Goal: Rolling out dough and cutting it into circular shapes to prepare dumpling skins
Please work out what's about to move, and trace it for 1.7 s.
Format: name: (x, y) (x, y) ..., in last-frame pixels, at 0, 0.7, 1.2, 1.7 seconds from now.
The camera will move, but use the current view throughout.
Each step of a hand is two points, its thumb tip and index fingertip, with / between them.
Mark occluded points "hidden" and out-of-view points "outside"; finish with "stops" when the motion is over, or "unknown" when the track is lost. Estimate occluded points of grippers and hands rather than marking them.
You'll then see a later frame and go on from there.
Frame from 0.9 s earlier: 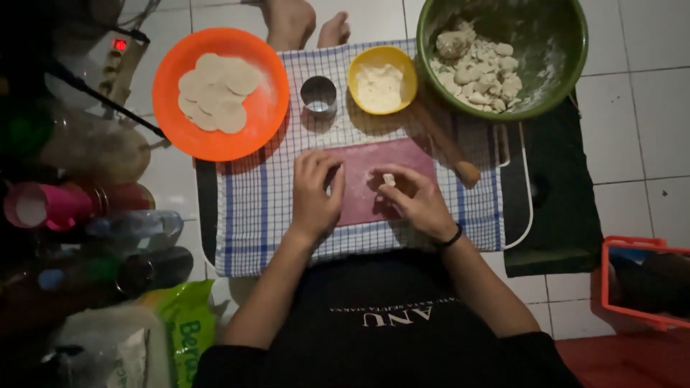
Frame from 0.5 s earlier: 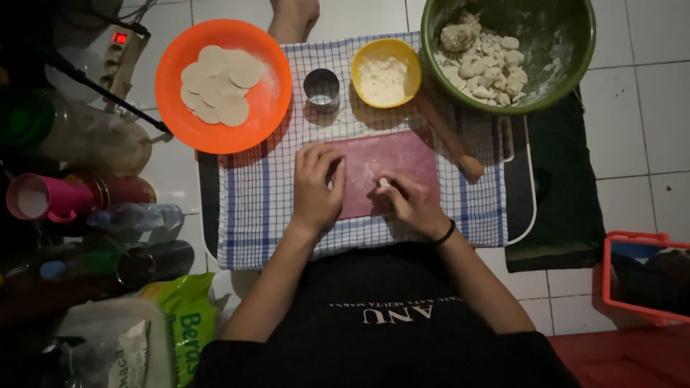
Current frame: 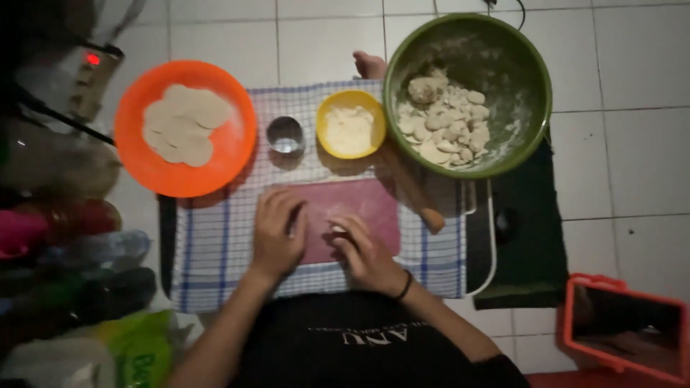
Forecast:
small piece of dough: (339, 228) (379, 223) (370, 195) (367, 198)
right hand: (336, 241)/(327, 223) (364, 231)/(362, 212) (369, 195)/(359, 189) (365, 196)/(355, 195)

